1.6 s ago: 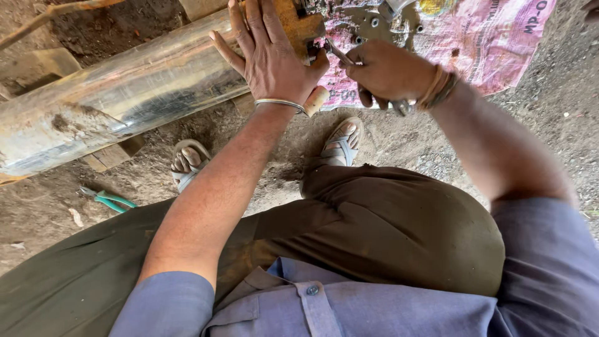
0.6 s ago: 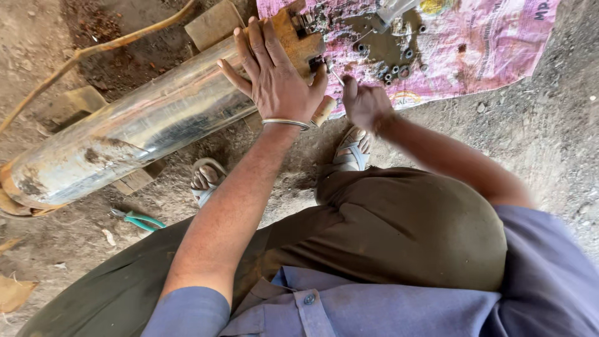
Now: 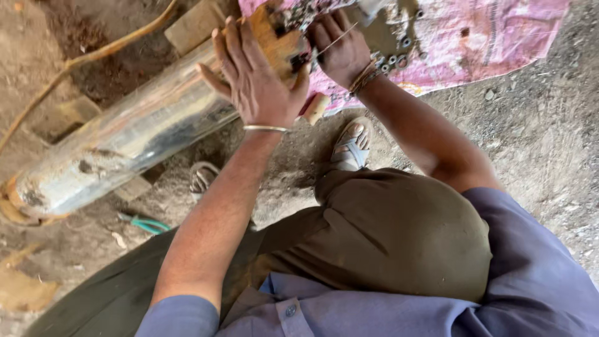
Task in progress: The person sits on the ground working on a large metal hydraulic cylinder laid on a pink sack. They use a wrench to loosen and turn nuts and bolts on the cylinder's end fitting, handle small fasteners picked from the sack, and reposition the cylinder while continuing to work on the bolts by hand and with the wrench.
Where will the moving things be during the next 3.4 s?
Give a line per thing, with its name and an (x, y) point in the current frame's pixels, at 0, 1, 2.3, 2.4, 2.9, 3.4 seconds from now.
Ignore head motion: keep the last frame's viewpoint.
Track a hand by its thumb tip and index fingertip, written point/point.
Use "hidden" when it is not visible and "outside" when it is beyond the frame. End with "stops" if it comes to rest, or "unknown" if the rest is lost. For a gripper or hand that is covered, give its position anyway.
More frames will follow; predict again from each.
steel combination wrench: (339, 37) (304, 25) (301, 21) (334, 97) (325, 34) (324, 31)
left hand: (306, 68)/(236, 22) (316, 58)/(276, 15) (302, 64)/(280, 8) (297, 57)/(284, 4) (306, 64)/(309, 42) (327, 62)/(315, 56)
right hand: (308, 28)/(305, 19) outside outside (354, 76)/(333, 88) (316, 68)/(333, 33) (331, 43)/(327, 43)

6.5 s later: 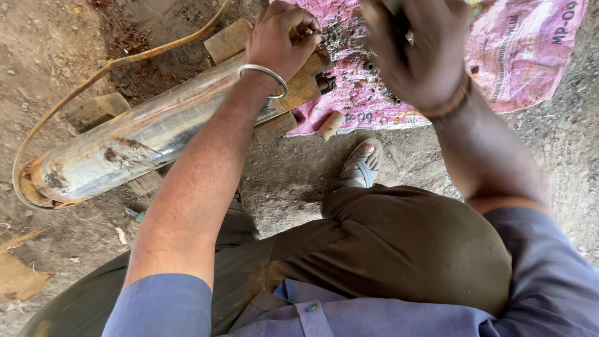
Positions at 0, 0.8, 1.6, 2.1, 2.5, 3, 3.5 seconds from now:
steel combination wrench: (398, 19) (367, 91) (367, 99) stops
left hand: (316, 41)/(309, 31) (308, 52)/(300, 38) (313, 46)/(300, 48) (308, 40)/(307, 44) (314, 51)/(298, 40) stops
right hand: outside/(369, 2) (353, 94)/(352, 93) (355, 104)/(357, 105) stops

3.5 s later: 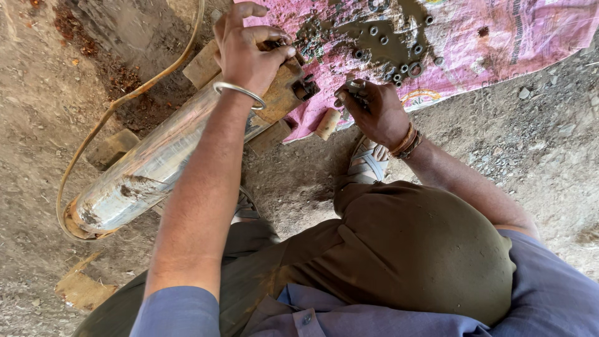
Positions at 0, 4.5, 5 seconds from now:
steel combination wrench: (356, 95) hidden (273, 15)
left hand: (290, 52)/(278, 42) (276, 40)/(280, 34) (281, 40)/(280, 34)

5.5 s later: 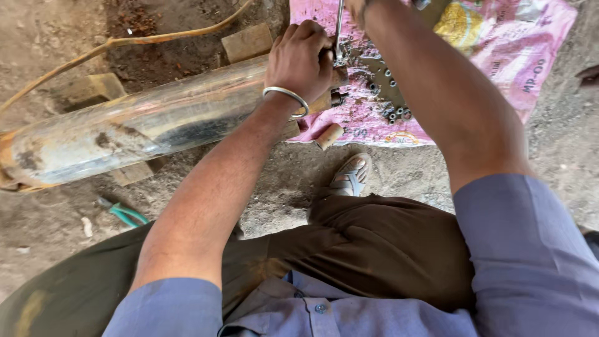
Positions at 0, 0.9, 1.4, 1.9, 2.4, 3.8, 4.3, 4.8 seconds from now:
large metal cylinder: (168, 122) (168, 122) (168, 122) (122, 130) (135, 128) (152, 117) (230, 89) (237, 84)
steel combination wrench: (339, 21) (347, 90) (348, 101) (367, 91) (369, 116) (350, 115) (329, 110) (350, 100)
left hand: (323, 56)/(326, 50) (338, 36)/(317, 47) (348, 41)/(323, 55) (358, 31)/(342, 43) (351, 43)/(339, 45) (342, 105)/(362, 84) (326, 105)/(349, 79) (323, 93)/(297, 35)
right hand: (347, 7)/(360, 10) (351, 115)/(345, 123) (348, 170)/(351, 152) (358, 119)/(361, 128) (353, 141)/(363, 148) (347, 127)/(352, 119) (332, 117)/(331, 123) (347, 109)/(347, 114)

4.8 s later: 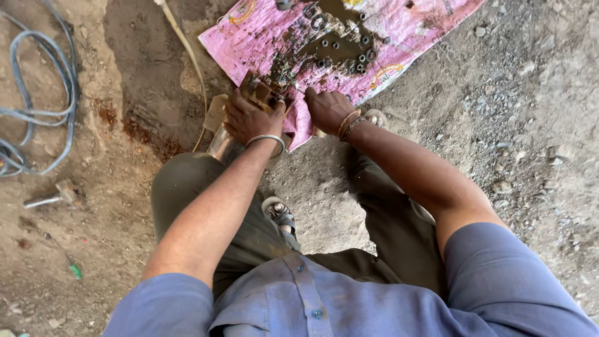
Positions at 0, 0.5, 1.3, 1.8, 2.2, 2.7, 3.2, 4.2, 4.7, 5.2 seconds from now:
large metal cylinder: (223, 145) (217, 150) (200, 152) (223, 147) (228, 146) (226, 150) stops
steel combination wrench: (303, 91) (304, 97) (311, 101) (315, 103) (314, 103) (315, 100) (293, 95) (308, 102) (307, 104) (291, 94)
left hand: (282, 103)/(233, 86) (291, 96)/(241, 86) (272, 73)/(241, 75) (290, 96)/(251, 79) (291, 103)/(249, 79) stops
right hand: (305, 99)/(311, 101) (318, 105)/(311, 99) (325, 104)/(327, 98) (321, 110)/(324, 105) (321, 101)/(318, 92) (323, 109)/(315, 100) (306, 108)/(299, 107) (305, 98)/(312, 97) (315, 110)/(320, 119) (310, 90)/(322, 96)

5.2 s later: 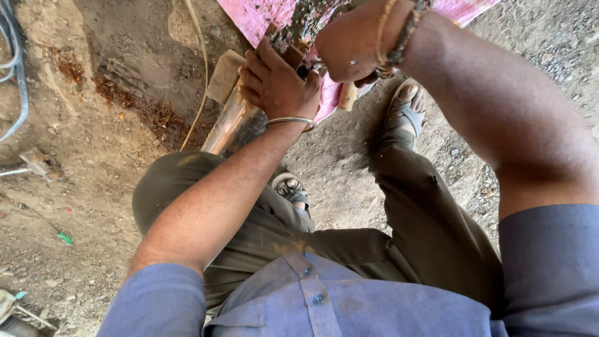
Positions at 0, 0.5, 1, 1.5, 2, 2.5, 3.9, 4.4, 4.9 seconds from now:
steel combination wrench: (324, 64) (326, 75) (335, 82) (341, 86) (339, 73) (336, 78) (331, 73) (344, 73) hidden
right hand: (350, 60)/(366, 70) (348, 101)/(353, 100) (359, 96)/(360, 88) (363, 102)/(368, 105) (338, 60)/(341, 57) (349, 88)/(341, 84) (334, 69)/(335, 64) (352, 82)/(345, 74) (336, 73)/(348, 75)

